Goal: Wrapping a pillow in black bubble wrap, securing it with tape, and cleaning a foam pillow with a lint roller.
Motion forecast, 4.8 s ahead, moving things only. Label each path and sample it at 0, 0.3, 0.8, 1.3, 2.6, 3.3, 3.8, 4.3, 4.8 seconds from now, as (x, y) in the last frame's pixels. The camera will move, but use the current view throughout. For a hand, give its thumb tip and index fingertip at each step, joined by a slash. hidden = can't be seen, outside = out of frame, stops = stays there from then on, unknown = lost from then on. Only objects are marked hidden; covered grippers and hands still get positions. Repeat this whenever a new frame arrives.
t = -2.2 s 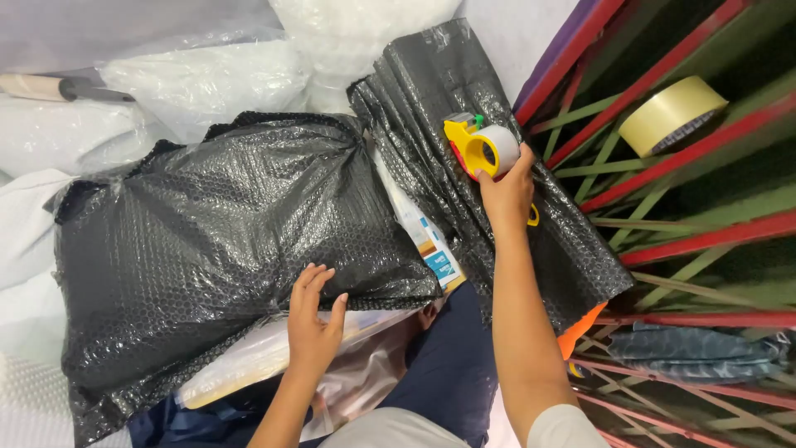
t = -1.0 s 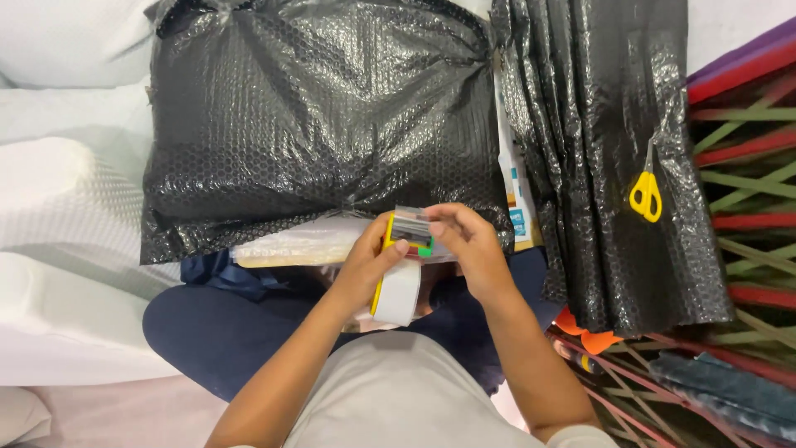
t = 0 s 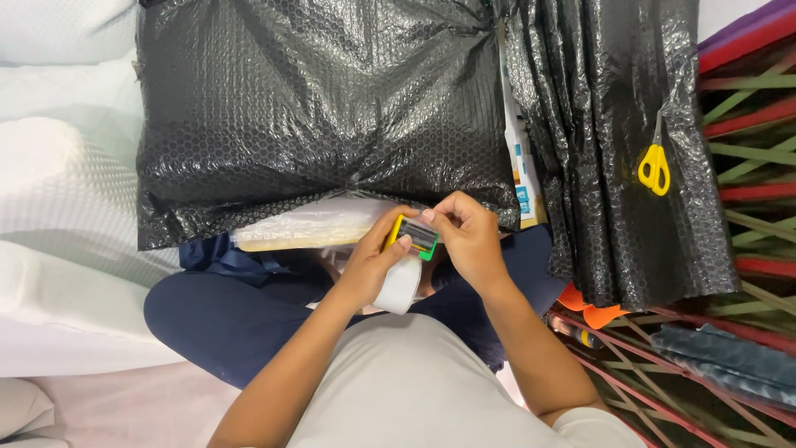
yellow and red tape dispenser: (403, 261) (398, 264) (396, 259) (392, 265) (397, 294) (403, 295) (405, 296) (386, 205) (375, 164)
left hand: (410, 238)/(417, 212) (408, 241)/(416, 214) (406, 238)/(414, 211) (401, 241)/(407, 217) (412, 294)/(416, 235) (422, 287)/(428, 222) (419, 291)/(422, 223) (394, 204)/(384, 137) (387, 162)/(378, 92)
right hand: (427, 212)/(432, 217) (424, 213)/(428, 217) (420, 208)/(424, 214) (416, 199)/(419, 208) (413, 225)/(404, 208) (423, 220)/(401, 191) (459, 180)/(403, 195) (661, 165)/(673, 168) (654, 170)/(679, 182)

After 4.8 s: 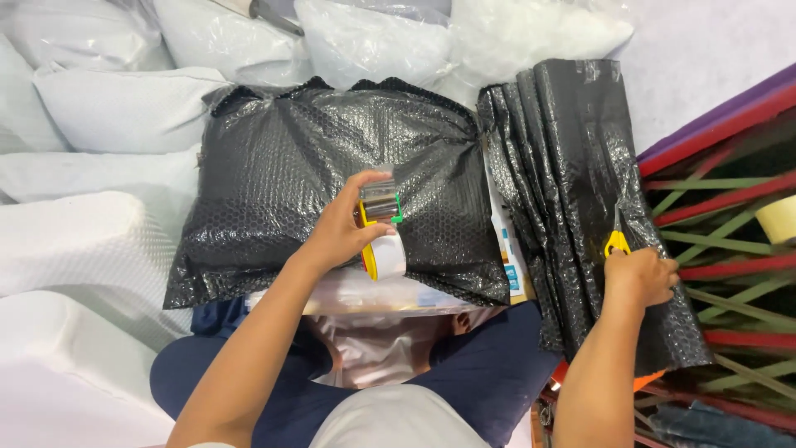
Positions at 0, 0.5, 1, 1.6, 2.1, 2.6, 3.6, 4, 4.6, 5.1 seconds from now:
yellow and red tape dispenser: (382, 234) (391, 270) (399, 296) (393, 303) (373, 303) (373, 308) stops
yellow-handled scissors: (617, 238) (592, 211) (436, 206) (429, 211) (458, 255) (446, 267) (441, 265) (439, 268) (431, 268) (430, 266)
left hand: (392, 233)/(387, 181) (401, 270)/(401, 216) (414, 303)/(416, 244) (411, 311)/(412, 248) (395, 306)/(400, 241) (395, 311)/(403, 246) (393, 314)/(401, 249) (396, 319)/(403, 252) stops
right hand: (617, 252)/(641, 263) (588, 231)/(604, 228) (427, 235)/(449, 206) (419, 239)/(439, 210) (463, 280)/(463, 267) (474, 276)/(468, 272) (457, 275)/(462, 272) (460, 278)/(457, 276) (452, 277)/(449, 277) (448, 277)/(448, 276)

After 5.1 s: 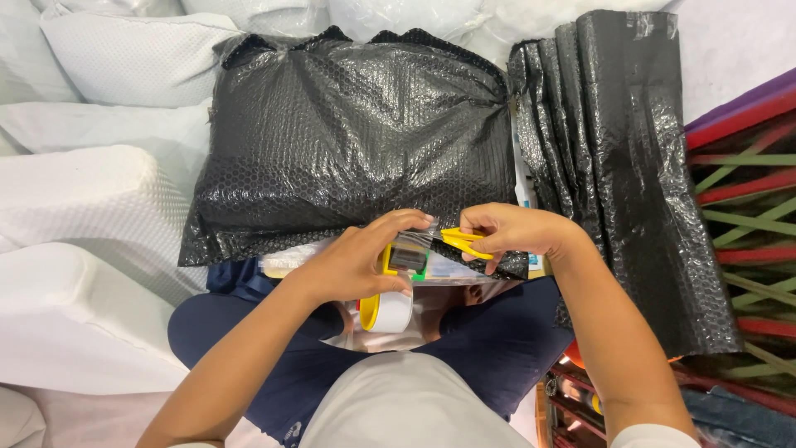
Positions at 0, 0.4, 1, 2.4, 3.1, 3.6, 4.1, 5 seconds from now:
yellow and red tape dispenser: (391, 286) (393, 282) (493, 211) (671, 213) stops
yellow-handled scissors: (450, 238) (452, 237) (528, 244) (638, 198) (617, 140) stops
piece of clear tape: hidden (422, 219) (481, 122) (471, 219) (465, 225) (472, 268) (488, 292) (535, 257)
left hand: (413, 292)/(428, 224) (413, 290)/(425, 214) (509, 198)/(474, 113) (465, 245)/(470, 224) (442, 233)/(460, 225) (436, 254)/(467, 268) (458, 272)/(480, 290) (497, 251)/(498, 252)
right hand: (468, 249)/(468, 249) (466, 248)/(472, 249) (493, 260)/(529, 234) (627, 221)/(639, 221) (543, 184)/(533, 168) (476, 268)/(476, 267) (493, 297)/(493, 300) (519, 271)/(519, 266)

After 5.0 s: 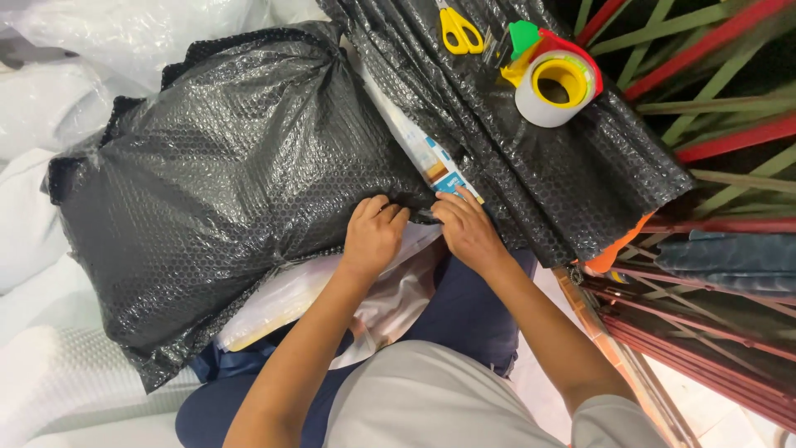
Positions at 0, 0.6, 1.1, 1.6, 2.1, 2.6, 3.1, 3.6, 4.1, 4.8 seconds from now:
piece of clear tape: (448, 194) (444, 189) (431, 178) (416, 164) (412, 162) (410, 161) (406, 160) (396, 157) (390, 153) (391, 171)
left hand: (402, 215)/(406, 214) (402, 212)/(401, 206) (418, 215)/(402, 187) (406, 202)/(391, 179) (400, 190)/(388, 179) (393, 184)/(388, 179) (392, 176)/(383, 171) (381, 171)/(377, 168) stops
right hand: (441, 217)/(435, 214) (438, 208)/(443, 200) (427, 195)/(437, 189) (406, 174)/(428, 165) (401, 173)/(429, 164) (406, 172)/(430, 158) (401, 172)/(424, 157) (395, 173)/(413, 154) (392, 174)/(405, 152) (397, 169)/(397, 164)

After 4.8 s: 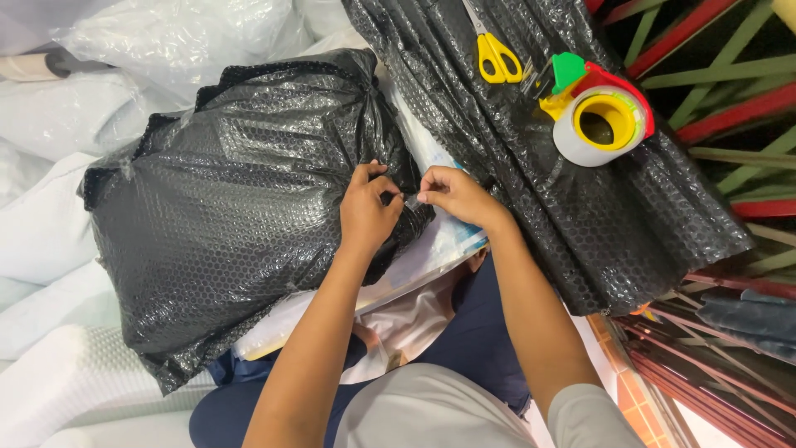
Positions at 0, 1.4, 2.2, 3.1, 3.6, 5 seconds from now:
pillow wrapped in black bubble wrap: (246, 199) (249, 194) (246, 200) (243, 197) (243, 200) (236, 218)
piece of clear tape: (414, 199) (405, 189) (406, 187) (404, 181) (412, 187) hidden
right hand: (421, 197)/(422, 192) (408, 197)/(411, 184) (405, 195)/(414, 169) (407, 178)/(414, 171) (411, 180)/(420, 172) (421, 220)/(410, 194)

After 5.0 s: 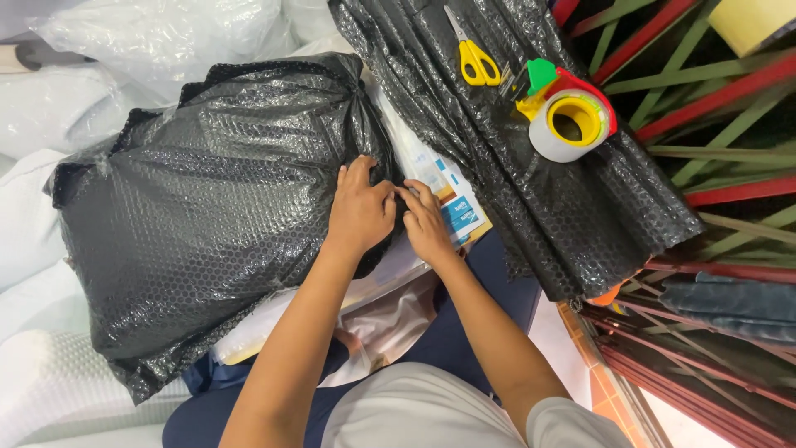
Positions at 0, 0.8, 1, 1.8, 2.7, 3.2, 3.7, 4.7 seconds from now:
pillow wrapped in black bubble wrap: (224, 209) (220, 216) (211, 217) (202, 217) (168, 265) (183, 243) (210, 217) (210, 225)
left hand: (389, 195)/(391, 192) (367, 182)/(382, 154) (295, 200)/(302, 171) (117, 333)/(116, 322) (195, 392)/(191, 388) (190, 351)/(188, 347) (173, 341)/(177, 338) (413, 204)/(417, 181)
right hand: (407, 214)/(396, 189) (413, 231)/(401, 191) (383, 254)/(383, 212) (390, 219)/(378, 191) (215, 388)/(211, 385) (210, 359)/(193, 359) (224, 373)/(217, 362) (531, 140)/(596, 96)

